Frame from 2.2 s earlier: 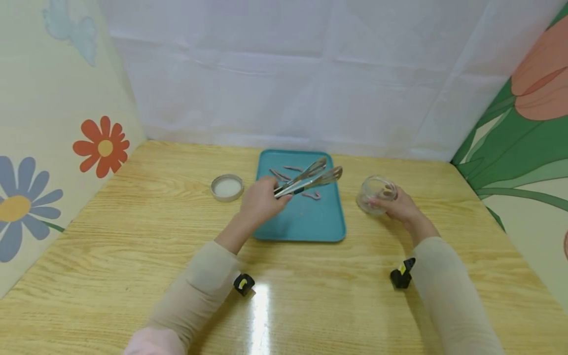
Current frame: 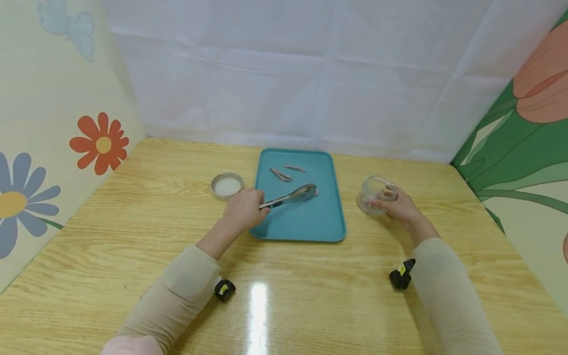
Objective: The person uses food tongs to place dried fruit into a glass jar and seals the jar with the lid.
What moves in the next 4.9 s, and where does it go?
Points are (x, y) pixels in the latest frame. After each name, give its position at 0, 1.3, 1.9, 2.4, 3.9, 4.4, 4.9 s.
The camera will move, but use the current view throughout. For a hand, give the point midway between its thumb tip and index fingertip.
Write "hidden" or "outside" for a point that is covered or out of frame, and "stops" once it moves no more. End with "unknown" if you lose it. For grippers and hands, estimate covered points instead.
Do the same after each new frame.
metal food tongs: (287, 198) (300, 171) (329, 166) (346, 173) (353, 190) (342, 184) (318, 181)
curled pink dried fruit strip: (311, 193) (326, 156) (357, 150) (376, 155) hidden hidden hidden
left hand: (256, 211) (270, 188) (297, 186) (314, 193) (323, 207) (314, 201) (292, 198)

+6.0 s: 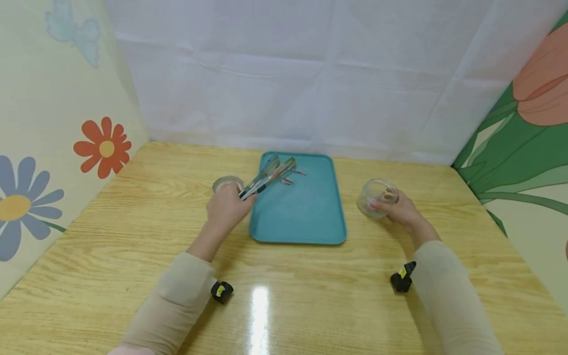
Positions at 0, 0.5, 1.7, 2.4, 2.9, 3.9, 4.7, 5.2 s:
metal food tongs: (263, 179) (257, 184) (262, 182) (265, 178) (267, 178) (265, 178) (274, 171) (299, 169)
pink dried fruit strip: (277, 177) (277, 177) (277, 177) (281, 175) (285, 176) (286, 173) (299, 160) (326, 154)
left hand: (240, 199) (233, 203) (234, 199) (235, 196) (237, 196) (235, 195) (247, 188) (272, 187)

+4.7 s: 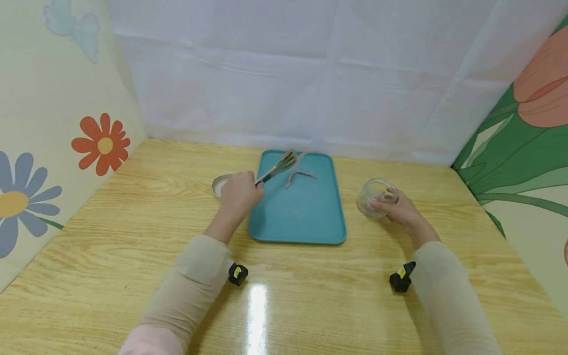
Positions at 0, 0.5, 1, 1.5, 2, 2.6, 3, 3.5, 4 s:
metal food tongs: (274, 170) (299, 168) (326, 171) (344, 176) (352, 183) (354, 185) (351, 183) (337, 180) (314, 172)
pink dried fruit strip: (299, 159) (326, 153) (357, 156) (376, 161) (384, 168) hidden hidden hidden hidden
left hand: (247, 187) (271, 186) (297, 189) (315, 194) (322, 201) (324, 202) (323, 201) (310, 198) (289, 192)

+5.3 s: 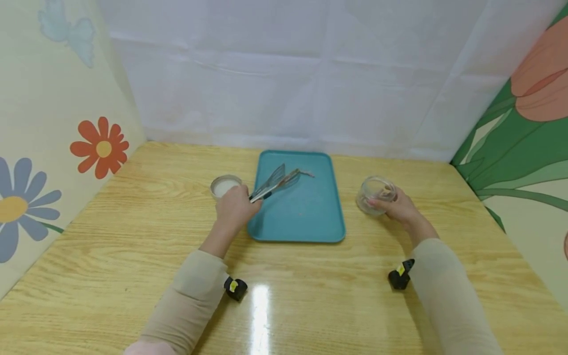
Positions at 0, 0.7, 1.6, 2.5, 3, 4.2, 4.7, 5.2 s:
metal food tongs: (272, 185) (268, 187) (270, 183) (310, 170) (338, 175) (356, 188) (359, 188) (362, 190)
pink dried fruit strip: (289, 177) (288, 177) (291, 170) (338, 151) (369, 156) (390, 172) hidden hidden
left hand: (245, 201) (240, 202) (243, 199) (282, 189) (309, 194) (328, 206) (331, 206) (333, 205)

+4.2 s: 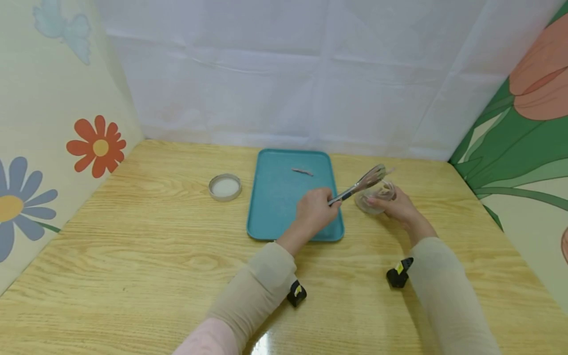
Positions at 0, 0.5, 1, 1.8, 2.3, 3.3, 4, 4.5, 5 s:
metal food tongs: (355, 187) (358, 187) (361, 189) (361, 188) (356, 185) (292, 164) (284, 169) (284, 174) (283, 174)
left hand: (326, 205) (329, 205) (332, 205) (329, 200) (325, 197) (265, 178) (256, 182) (256, 187) (257, 189)

